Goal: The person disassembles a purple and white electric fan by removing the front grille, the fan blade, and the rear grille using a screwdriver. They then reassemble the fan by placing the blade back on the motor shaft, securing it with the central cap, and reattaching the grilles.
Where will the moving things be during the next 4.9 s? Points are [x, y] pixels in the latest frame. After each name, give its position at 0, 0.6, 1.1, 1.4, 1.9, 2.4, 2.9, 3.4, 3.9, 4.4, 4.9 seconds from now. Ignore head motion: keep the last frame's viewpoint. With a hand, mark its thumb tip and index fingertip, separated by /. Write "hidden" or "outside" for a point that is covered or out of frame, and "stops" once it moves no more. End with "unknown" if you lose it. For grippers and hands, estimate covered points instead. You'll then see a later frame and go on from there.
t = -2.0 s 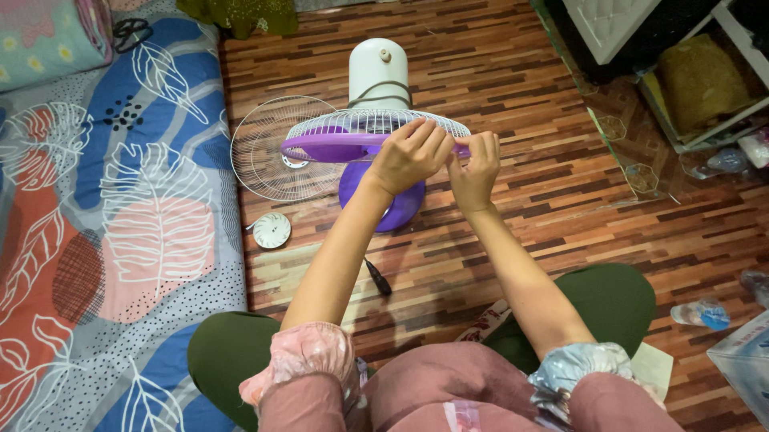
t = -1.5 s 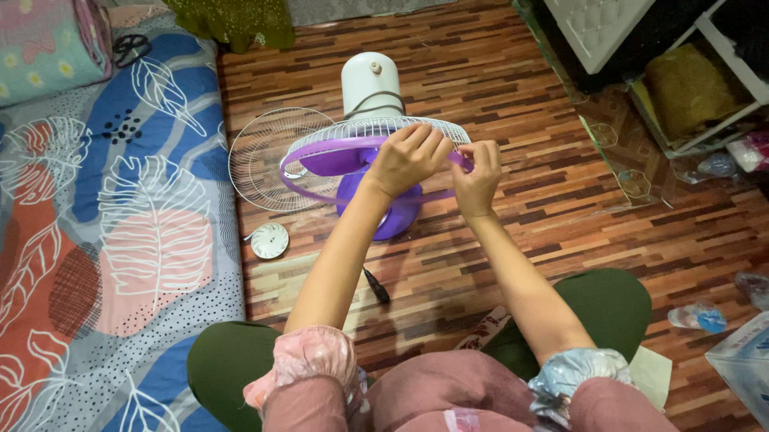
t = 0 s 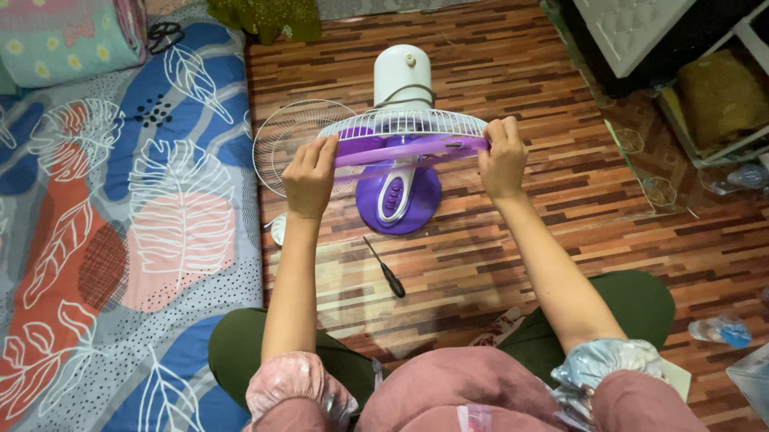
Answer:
purple plastic grille ring: [402, 158] [403, 163] [392, 167] [398, 174] [394, 177] [393, 168] [403, 170] [391, 184] [350, 225] [330, 246] [324, 249]
left hand: [333, 147]/[334, 134] [337, 143]/[336, 142] [344, 144]/[341, 149] [351, 146]/[345, 150] [337, 155]/[336, 148] [329, 157]/[323, 152] [326, 173]/[314, 167] [308, 196]/[300, 202] [267, 229]/[271, 234] [253, 261]/[252, 268] [259, 270]/[250, 262]
right hand: [481, 138]/[487, 136] [478, 143]/[485, 131] [428, 140]/[428, 123] [424, 145]/[421, 128] [441, 134]/[438, 117] [450, 130]/[447, 119] [490, 136]/[488, 129] [477, 161]/[478, 160] [428, 208]/[431, 202] [406, 238]/[405, 223] [388, 245]/[388, 222]

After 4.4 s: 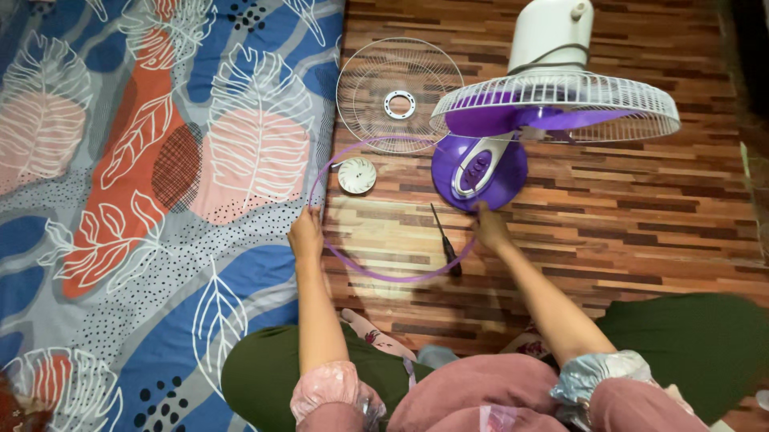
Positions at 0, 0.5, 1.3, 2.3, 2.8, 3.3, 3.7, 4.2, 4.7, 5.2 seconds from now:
purple plastic grille ring: [394, 209] [385, 208] [379, 200] [381, 195] [374, 197] stops
left hand: [316, 205]/[312, 211] [318, 215]/[311, 205] [309, 199]/[307, 187] [326, 187]/[324, 174] [426, 164]/[425, 156] [510, 151]/[515, 116] [506, 137]/[513, 110] [520, 131]/[518, 108] [525, 132]/[518, 115] [524, 132]/[511, 121]
right hand: [473, 219]/[475, 203] [450, 220]/[455, 197] [443, 225]/[449, 208] [454, 222]/[453, 205] [503, 165]/[498, 161] [528, 145]/[516, 143] [526, 140]/[518, 134] [533, 138]/[520, 134] [527, 139]/[527, 141] [527, 146]/[525, 143]

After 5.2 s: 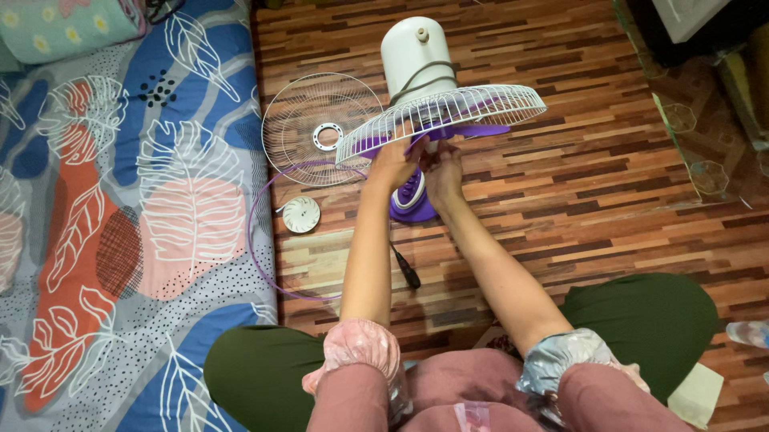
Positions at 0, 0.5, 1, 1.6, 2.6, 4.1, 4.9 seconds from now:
left hand: [426, 139]/[415, 130] [422, 139]/[417, 134] [423, 138]/[420, 148] [423, 141]/[414, 140] [421, 142]/[418, 145] stops
right hand: [445, 147]/[443, 144] [446, 142]/[431, 145] [426, 153]/[444, 139] [433, 149]/[441, 141] [423, 163]/[428, 147] [426, 170]/[427, 152] [426, 153]/[445, 139]

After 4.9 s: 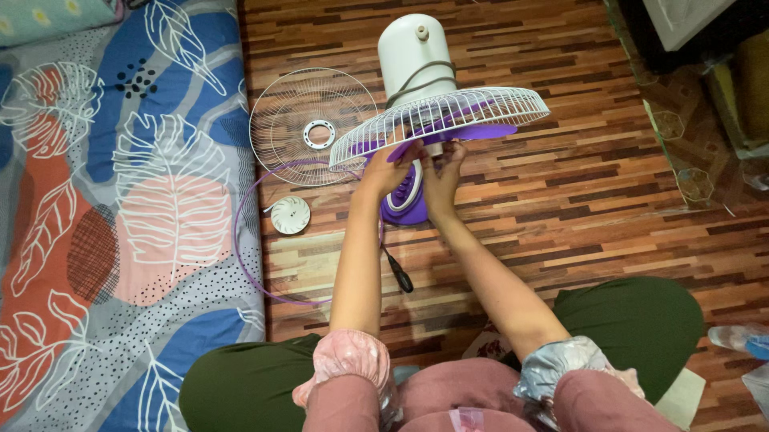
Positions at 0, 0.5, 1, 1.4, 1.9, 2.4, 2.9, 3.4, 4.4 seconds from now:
right hand: [426, 154]/[446, 140] [449, 148]/[431, 151] [424, 170]/[432, 149] [421, 166]/[441, 146] [439, 152]/[442, 147] [452, 154]/[449, 148] [423, 169]/[431, 150] [428, 155]/[444, 144] [431, 166]/[438, 146]

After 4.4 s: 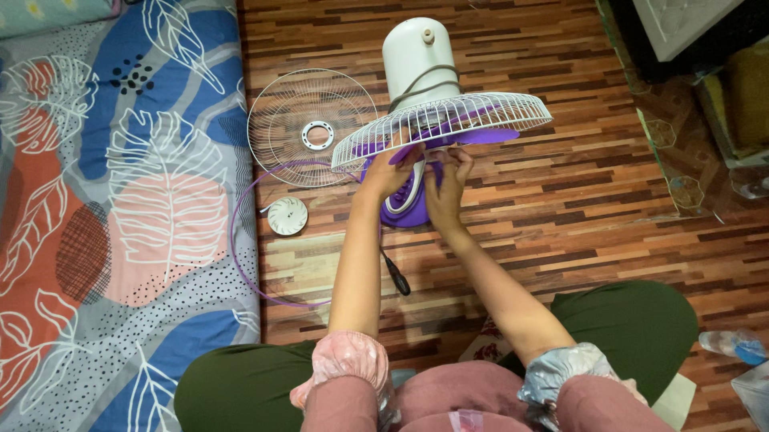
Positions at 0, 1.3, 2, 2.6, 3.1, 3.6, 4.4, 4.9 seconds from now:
purple and white electric fan: [429, 125] [429, 124] [437, 124] [433, 108] [435, 102] stops
purple three-wing fan blade: [434, 140] [436, 121] [436, 121] [436, 121] [436, 121] [436, 121] [437, 98] [438, 101]
white central blade cap: [435, 155] [439, 112] [439, 112] [439, 112] [439, 112] [439, 112] [437, 114] [433, 122]
left hand: [422, 147]/[414, 142] [362, 150]/[347, 121] [369, 126]/[368, 102] [360, 74]/[374, 46] [373, 15]/[384, 10] [392, 6]/outside [368, 114]/[356, 78] [358, 111]/[351, 84]
right hand: [430, 167]/[438, 148] [423, 233]/[418, 214] [417, 230]/[410, 208] [420, 237]/[413, 212] [418, 238]/[410, 212] [410, 235]/[409, 207] [425, 133]/[425, 112] [430, 127]/[441, 111]

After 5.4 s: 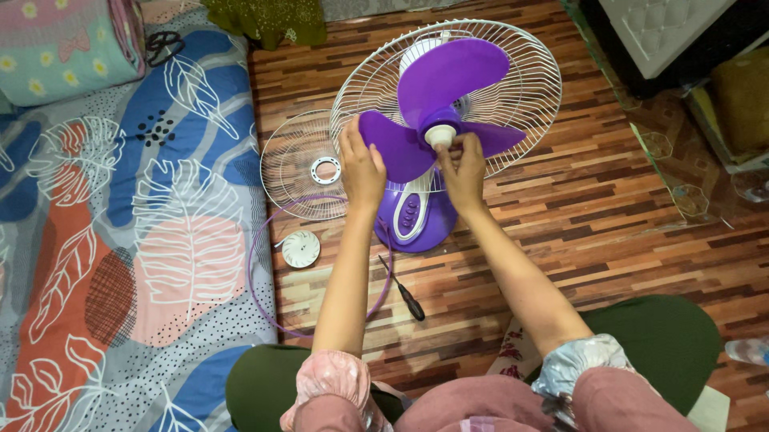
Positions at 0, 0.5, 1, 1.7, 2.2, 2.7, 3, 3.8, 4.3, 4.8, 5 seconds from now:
purple three-wing fan blade: [440, 124] [438, 126] [437, 127] [436, 125] [437, 126] [436, 126] [436, 125] [447, 119] [456, 116] stops
white central blade cap: [440, 137] [437, 141] [435, 141] [436, 141] [434, 141] [435, 143] [435, 141] [453, 126] [475, 117] stops
right hand: [439, 145]/[451, 144] [430, 158]/[427, 140] [437, 155]/[442, 132] [441, 158]/[459, 138] [436, 157]/[430, 137] [443, 153]/[449, 131] [443, 156]/[453, 136] [439, 157]/[438, 136] [435, 156]/[454, 132] [438, 156]/[436, 136] [439, 156]/[437, 139]

